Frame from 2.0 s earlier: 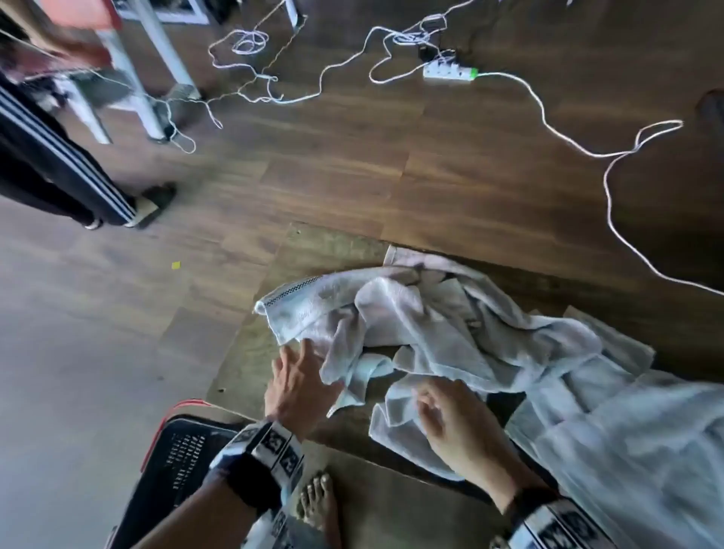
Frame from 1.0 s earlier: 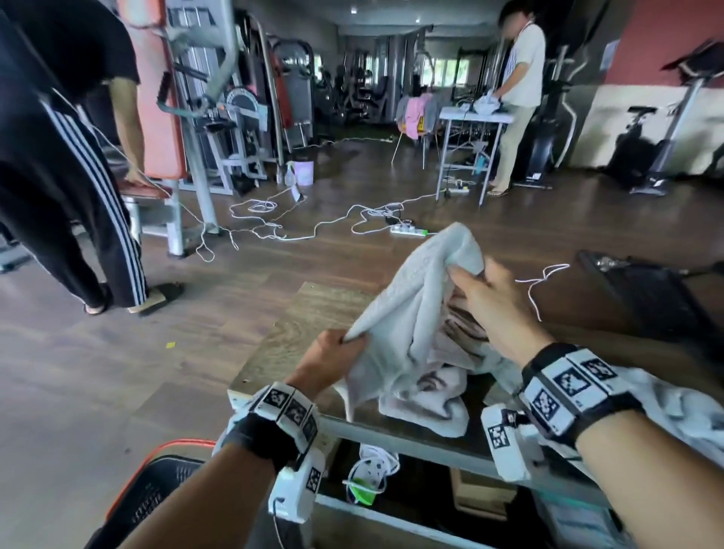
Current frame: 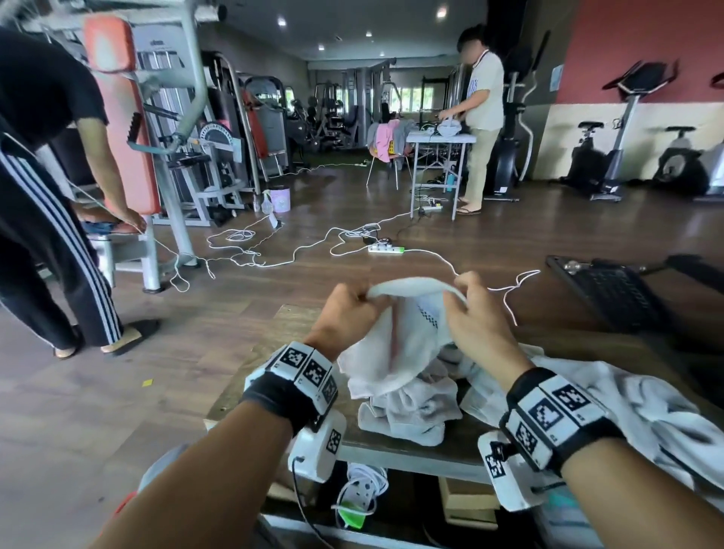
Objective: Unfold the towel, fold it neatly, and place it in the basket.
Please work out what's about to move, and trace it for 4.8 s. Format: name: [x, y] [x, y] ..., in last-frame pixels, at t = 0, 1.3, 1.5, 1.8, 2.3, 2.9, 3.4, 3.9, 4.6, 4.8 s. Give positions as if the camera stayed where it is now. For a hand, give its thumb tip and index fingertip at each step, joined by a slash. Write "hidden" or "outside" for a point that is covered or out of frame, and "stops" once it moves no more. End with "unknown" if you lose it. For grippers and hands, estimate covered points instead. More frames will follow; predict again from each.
light grey towel with checkered stripe: [398, 334] [400, 441] [397, 422] [404, 368] [414, 224] [410, 253] [424, 256] [430, 280] [416, 381] [417, 363]
left hand: [388, 296]/[381, 309] [387, 413]/[383, 404] [400, 371]/[388, 366] [408, 313]/[397, 314] [367, 190]/[365, 193] [362, 208]/[360, 213] [361, 211]/[363, 214] [344, 238]/[348, 247] [349, 311]/[348, 316] [361, 286]/[361, 289]
right hand: [447, 293]/[447, 290] [434, 404]/[434, 413] [436, 385]/[427, 387] [441, 341]/[435, 345] [474, 192]/[473, 195] [478, 214]/[472, 215] [498, 215]/[512, 237] [528, 250]/[521, 266] [488, 324]/[498, 337] [480, 298]/[492, 310]

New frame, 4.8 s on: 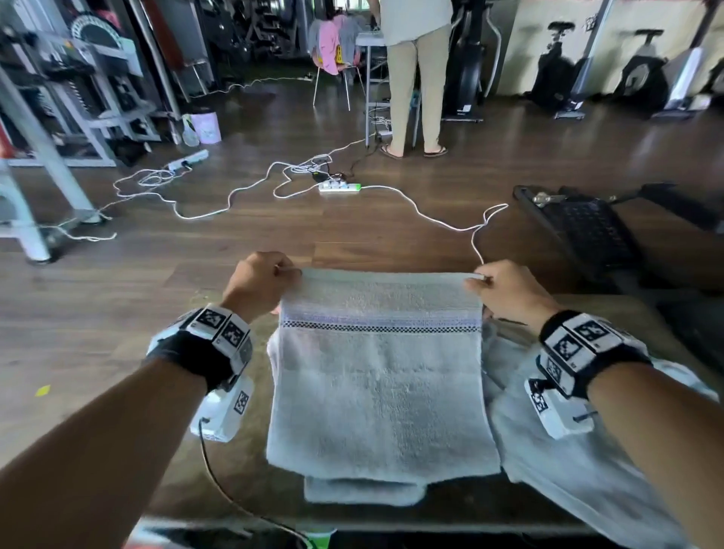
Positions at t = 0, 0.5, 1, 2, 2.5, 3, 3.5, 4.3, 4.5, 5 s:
light grey towel with checkered stripe: [382, 376] [384, 397] [383, 386] [396, 441] [389, 377] [370, 431] [371, 468] [359, 434] [363, 430] [369, 434]
left hand: [294, 274]/[296, 279] [330, 309]/[319, 313] [312, 298]/[310, 287] [251, 363]/[241, 349] [209, 241]/[199, 242] [194, 421]/[186, 425] [248, 448]/[244, 454] [271, 406]/[269, 405] [269, 390]/[264, 391] [272, 398]/[271, 403]
right hand: [467, 281]/[484, 299] [444, 317]/[445, 324] [448, 313]/[449, 320] [563, 349]/[548, 339] [590, 224]/[555, 245] [554, 400]/[546, 407] [489, 432]/[493, 452] [437, 377]/[434, 382] [448, 367]/[440, 355] [467, 372]/[458, 380]

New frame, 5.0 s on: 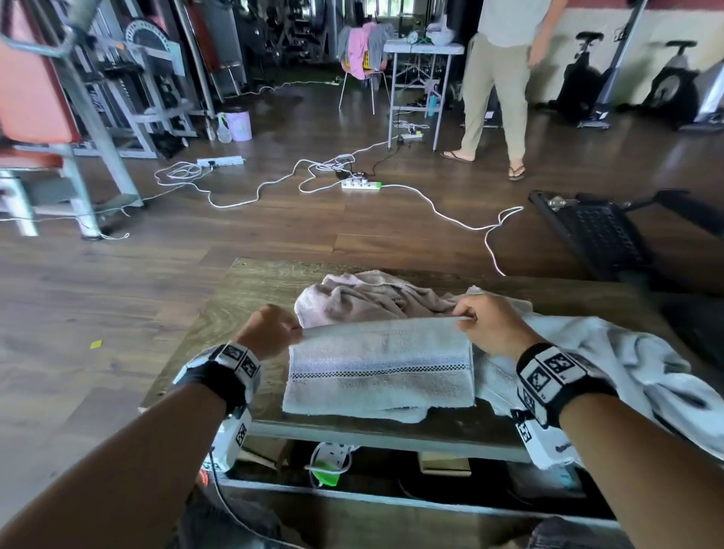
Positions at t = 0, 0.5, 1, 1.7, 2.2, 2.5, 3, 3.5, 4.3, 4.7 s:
light grey towel with checkered stripe: [380, 366] [379, 368] [381, 311] [381, 364] [383, 366] [381, 361] [380, 365] [379, 367] [375, 364] [373, 366]
left hand: [302, 335]/[302, 338] [311, 349]/[306, 351] [293, 281]/[295, 271] [300, 392]/[287, 388] [298, 376]/[282, 389] [336, 390]/[342, 368] [381, 357]/[384, 326] [378, 358]/[370, 325] [339, 364]/[329, 335] [317, 364]/[301, 337]
right hand: [464, 321]/[456, 327] [457, 327]/[451, 333] [478, 275]/[462, 275] [473, 393]/[480, 403] [476, 408]/[489, 415] [438, 409]/[431, 387] [384, 362]/[392, 330] [393, 360]/[401, 327] [401, 365]/[425, 333] [404, 367]/[424, 336]

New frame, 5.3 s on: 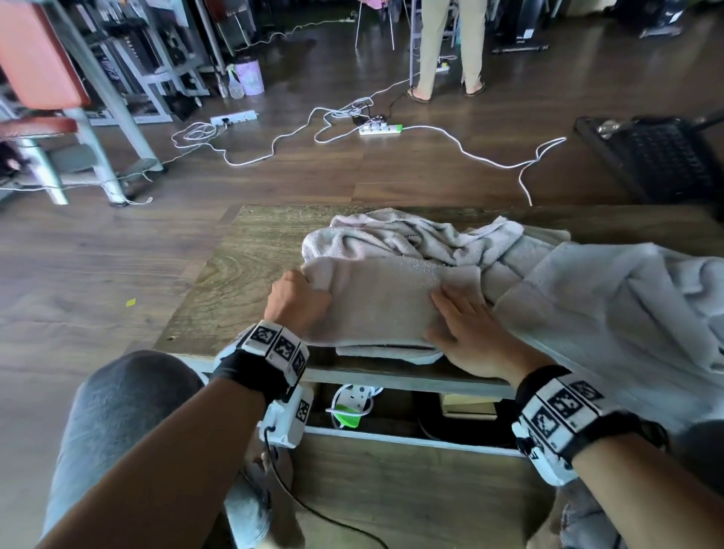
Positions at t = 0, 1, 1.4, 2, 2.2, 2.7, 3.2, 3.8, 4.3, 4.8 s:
light grey towel with checkered stripe: [388, 302] [442, 297] [441, 298] [463, 283] [452, 287] [378, 304] [200, 337] outside outside outside
left hand: [321, 289]/[305, 289] [469, 342]/[472, 303] [417, 287]/[402, 288] [455, 282]/[444, 267] [443, 279]/[422, 273] [323, 262]/[342, 281] [145, 309]/[175, 330] outside outside outside
right hand: [426, 329]/[434, 286] [491, 312]/[485, 301] [475, 319]/[467, 322] [506, 270]/[493, 280] [494, 267]/[481, 284] [416, 283]/[435, 266] [244, 294]/[258, 294] outside outside outside

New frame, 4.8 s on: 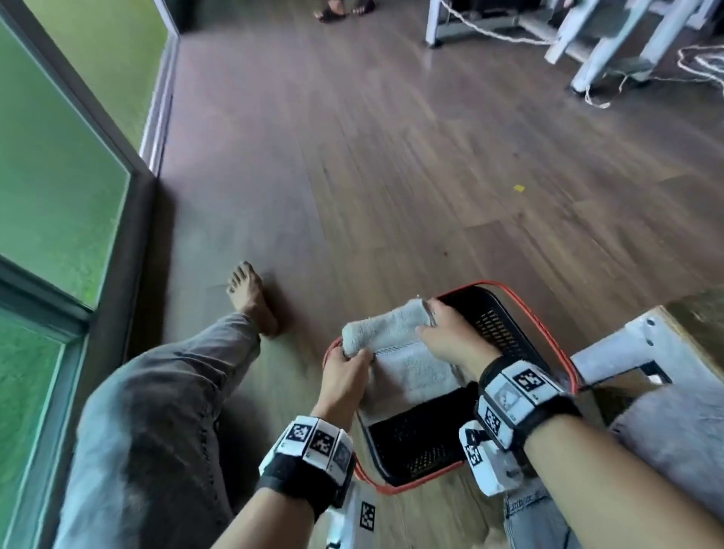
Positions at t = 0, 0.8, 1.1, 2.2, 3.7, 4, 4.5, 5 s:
light grey towel with checkered stripe: [402, 357] [399, 381] [395, 381] [451, 533] hidden hidden hidden hidden
left hand: [368, 353]/[374, 350] [401, 381]/[399, 391] [389, 393]/[393, 391] [495, 367]/[473, 375] outside outside outside unknown
right hand: [420, 323]/[422, 301] [416, 371]/[414, 358] [416, 386]/[418, 380] [564, 348]/[551, 374] outside outside outside unknown

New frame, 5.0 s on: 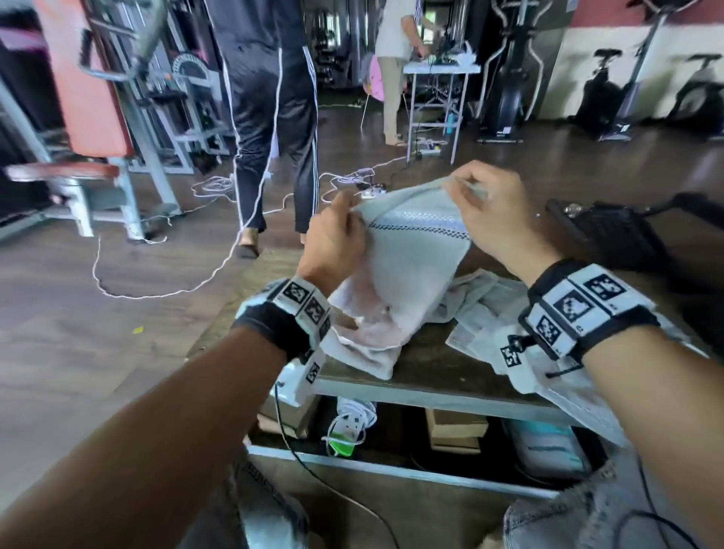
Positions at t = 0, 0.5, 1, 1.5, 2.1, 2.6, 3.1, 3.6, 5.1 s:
pinkish grey towel with checkered stripe: [396, 272] [396, 288] [399, 359] [384, 307] [391, 189] [382, 209] [387, 263] [385, 344] [378, 305]
left hand: [356, 214]/[359, 209] [366, 233]/[353, 230] [352, 326]/[349, 328] [373, 274]/[358, 285] [339, 158]/[336, 166] [330, 185]/[330, 194] [306, 251]/[314, 259] [288, 319]/[289, 334] [319, 262]/[320, 254]
right hand: [450, 180]/[447, 193] [517, 207]/[508, 221] [453, 328]/[446, 335] [403, 277]/[395, 278] [453, 155]/[456, 169] [446, 190]/[447, 201] [470, 258]/[478, 275] [490, 322]/[499, 348] [435, 244]/[433, 244]

